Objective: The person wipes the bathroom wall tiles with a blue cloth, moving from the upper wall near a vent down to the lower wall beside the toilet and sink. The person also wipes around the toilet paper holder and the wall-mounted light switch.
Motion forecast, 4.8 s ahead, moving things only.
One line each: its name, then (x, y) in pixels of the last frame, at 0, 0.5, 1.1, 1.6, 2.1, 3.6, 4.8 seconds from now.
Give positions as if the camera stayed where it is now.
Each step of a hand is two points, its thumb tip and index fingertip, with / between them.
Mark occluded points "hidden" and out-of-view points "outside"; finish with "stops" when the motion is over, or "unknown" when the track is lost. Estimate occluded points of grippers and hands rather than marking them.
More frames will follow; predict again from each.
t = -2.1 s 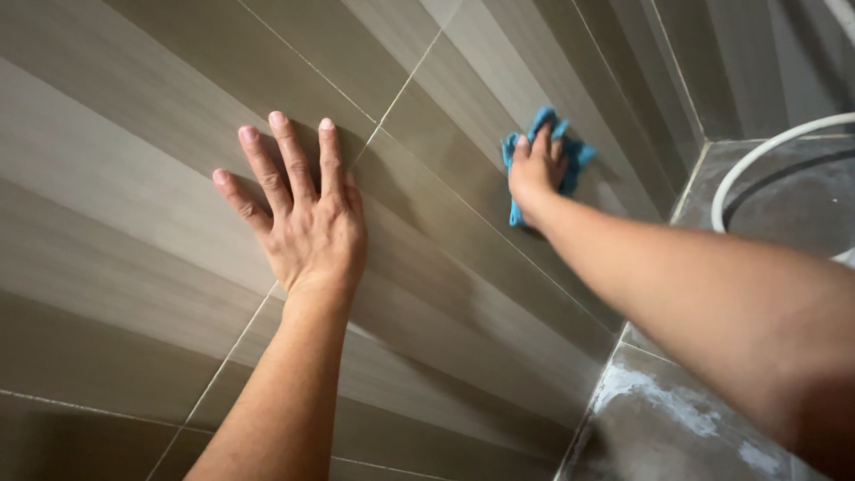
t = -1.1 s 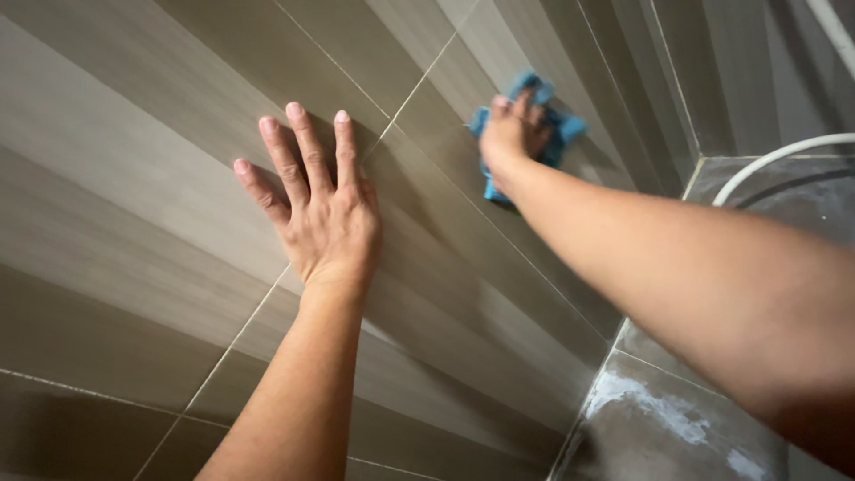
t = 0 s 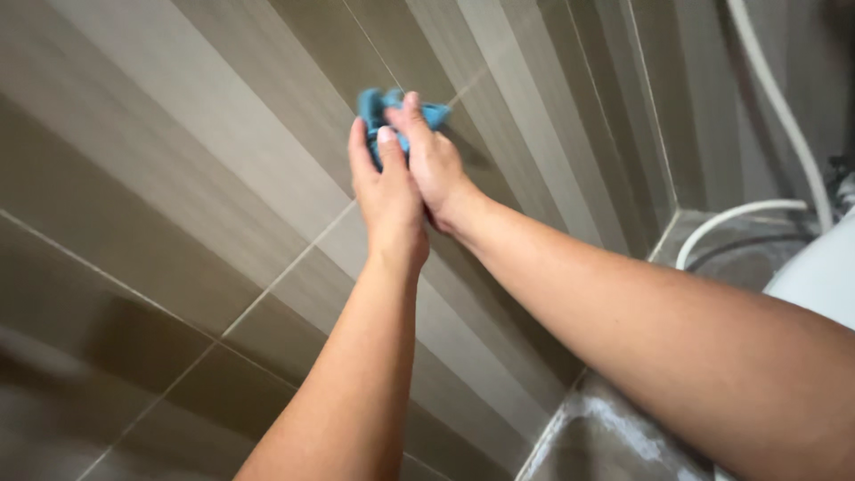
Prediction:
blue cloth: (394, 118) outside outside (447, 118) outside outside outside
left hand: (388, 143)/(366, 127) (97, 53)/outside (356, 46)/outside (451, 156)/(479, 137) outside outside (533, 18)/(542, 5)
right hand: (414, 95)/(383, 115) (500, 221)/(500, 204) (536, 247)/(532, 208) (545, 242)/(541, 205) (549, 242)/(548, 206) (583, 217)/(583, 190) (586, 206)/(596, 169)

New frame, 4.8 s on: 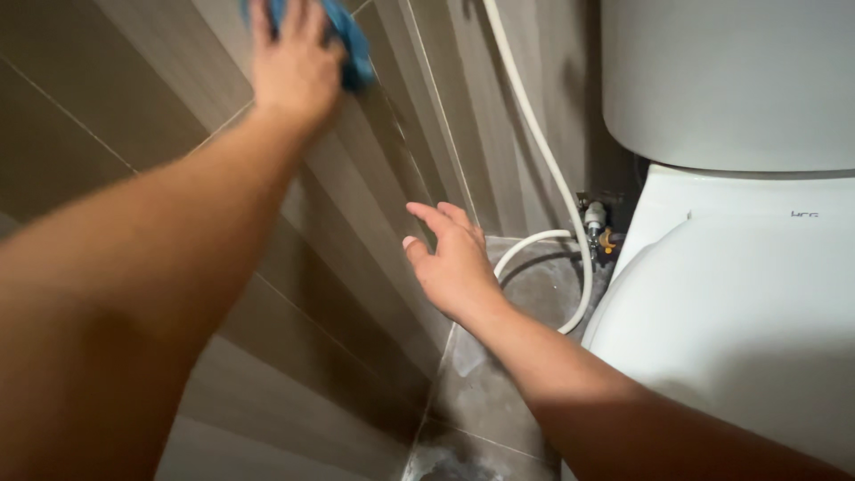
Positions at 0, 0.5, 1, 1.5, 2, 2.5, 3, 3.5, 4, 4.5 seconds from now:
blue cloth: (321, 36) (379, 204) (375, 146) (362, 198) (374, 262) (283, 139) (298, 250) (336, 300) (260, 232) (332, 336)
left hand: (330, 64)/(337, 51) (370, 223)/(365, 220) (383, 175)/(375, 163) (364, 216)/(353, 194) (379, 292)/(373, 274) (294, 201)/(294, 160) (298, 302)/(298, 266) (332, 351)/(334, 323) (266, 292)/(269, 251) (318, 375)/(327, 338)
right hand: (410, 243)/(413, 207) (417, 243)/(420, 209) (414, 244)/(416, 214) (407, 245)/(409, 220) (404, 241)/(406, 219) (413, 265)/(411, 245) (409, 271)/(406, 255) stops

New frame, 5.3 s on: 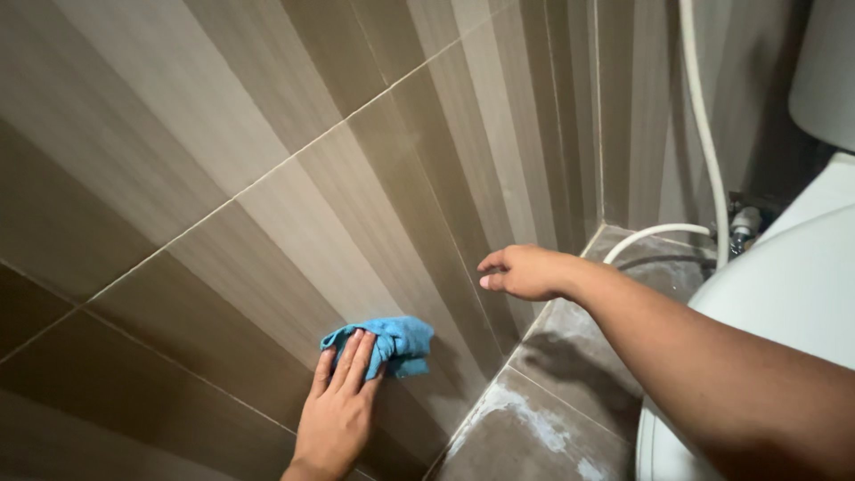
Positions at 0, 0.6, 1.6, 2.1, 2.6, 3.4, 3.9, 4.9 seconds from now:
blue cloth: (383, 346) (330, 257) (438, 290) (448, 286) (468, 306) (268, 320) (278, 426) (230, 438)
left hand: (369, 389)/(380, 351) (336, 326)/(340, 287) (431, 334)/(434, 298) (446, 319)/(447, 293) (464, 338)/(462, 309) (276, 389)/(275, 341) (275, 475)/(271, 434) (229, 470)/(214, 427)
right hand: (485, 283)/(483, 268) (490, 288)/(487, 273) (488, 294)/(482, 278) (484, 298)/(480, 278) (488, 289)/(486, 265) (472, 306)/(467, 289) (411, 332)/(404, 318) (394, 416)/(390, 390)

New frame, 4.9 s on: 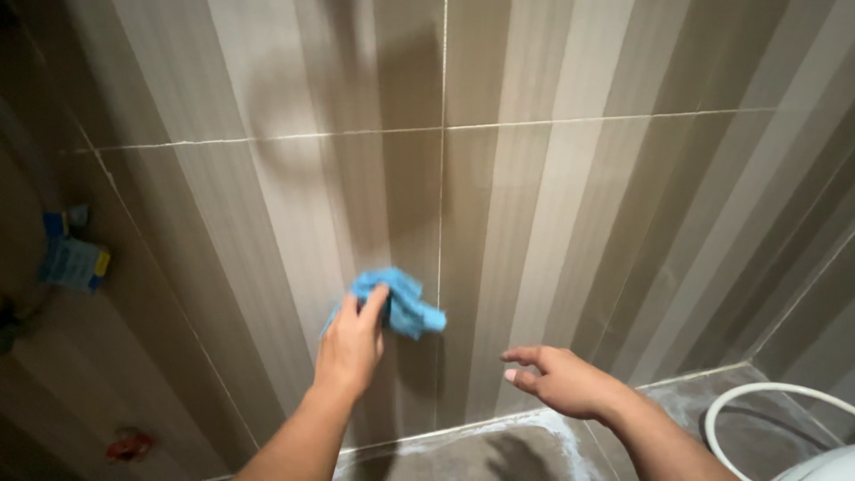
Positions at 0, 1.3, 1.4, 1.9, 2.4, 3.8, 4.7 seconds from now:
blue cloth: (390, 302) (361, 210) (392, 286) (386, 163) (411, 222) (406, 338) (339, 317)
left hand: (375, 323)/(387, 287) (366, 257)/(396, 219) (379, 334)/(422, 300) (403, 192)/(420, 154) (417, 253)/(450, 228) (399, 368)/(425, 350) (330, 342)/(368, 325)
right hand: (508, 376)/(505, 357) (520, 391)/(516, 372) (517, 394)/(513, 374) (521, 394)/(517, 377) (512, 390)/(507, 369) (516, 402)/(511, 380) (528, 389)/(526, 375)

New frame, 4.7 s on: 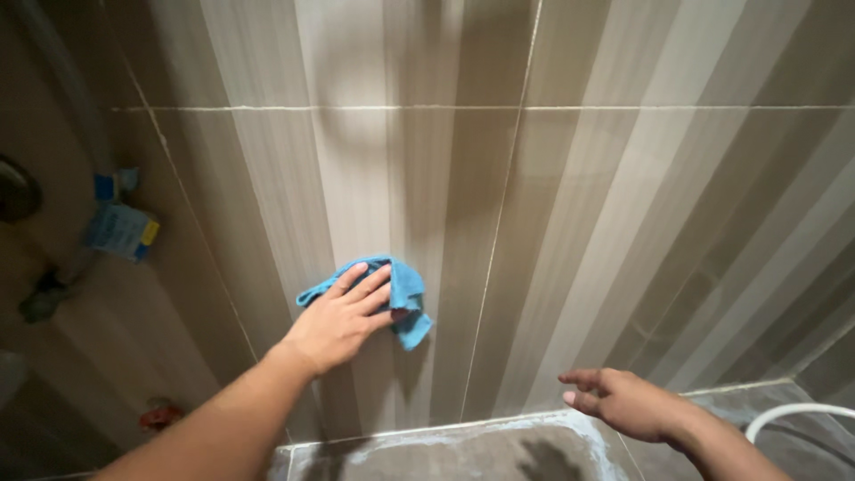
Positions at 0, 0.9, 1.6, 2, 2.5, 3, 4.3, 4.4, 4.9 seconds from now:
blue cloth: (377, 297) (294, 55) (336, 344) (294, 201) (319, 332) (265, 118) (315, 173) (300, 101) (347, 67)
left hand: (365, 321)/(407, 308) (323, 103)/(343, 41) (304, 338)/(318, 331) (328, 205)/(291, 192) (298, 324)/(311, 327) (317, 91)/(286, 91) (349, 196)/(342, 163) (337, 127)/(318, 80) (372, 132)/(373, 69)
right hand: (568, 396)/(563, 380) (566, 383)/(564, 365) (560, 388)/(561, 373) (567, 382)/(563, 367) (568, 378)/(564, 364) (566, 375)/(563, 360) (557, 358)/(553, 340) (556, 359)/(552, 341) (554, 365)/(549, 345)

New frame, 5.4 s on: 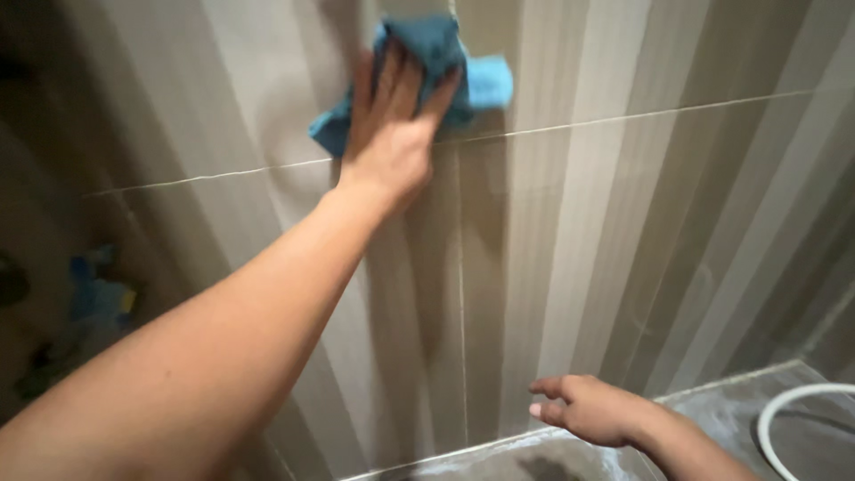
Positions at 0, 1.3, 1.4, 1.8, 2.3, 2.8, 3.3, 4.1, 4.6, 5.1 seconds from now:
blue cloth: (414, 83) (242, 29) (238, 31) (252, 111) outside (151, 71) (118, 299) outside outside outside
left hand: (415, 135)/(451, 77) (296, 82)/outside (286, 89)/outside (289, 168)/(278, 85) (248, 84)/outside (194, 129)/(173, 48) (167, 339)/(125, 263) outside outside outside
right hand: (536, 409)/(535, 387) (562, 421)/(559, 400) (580, 429)/(576, 407) (603, 444)/(596, 421) (600, 471)/(594, 446) (408, 435)/(407, 405) outside/(178, 439) outside/(40, 246) outside/(58, 229) (30, 87)/(63, 87)

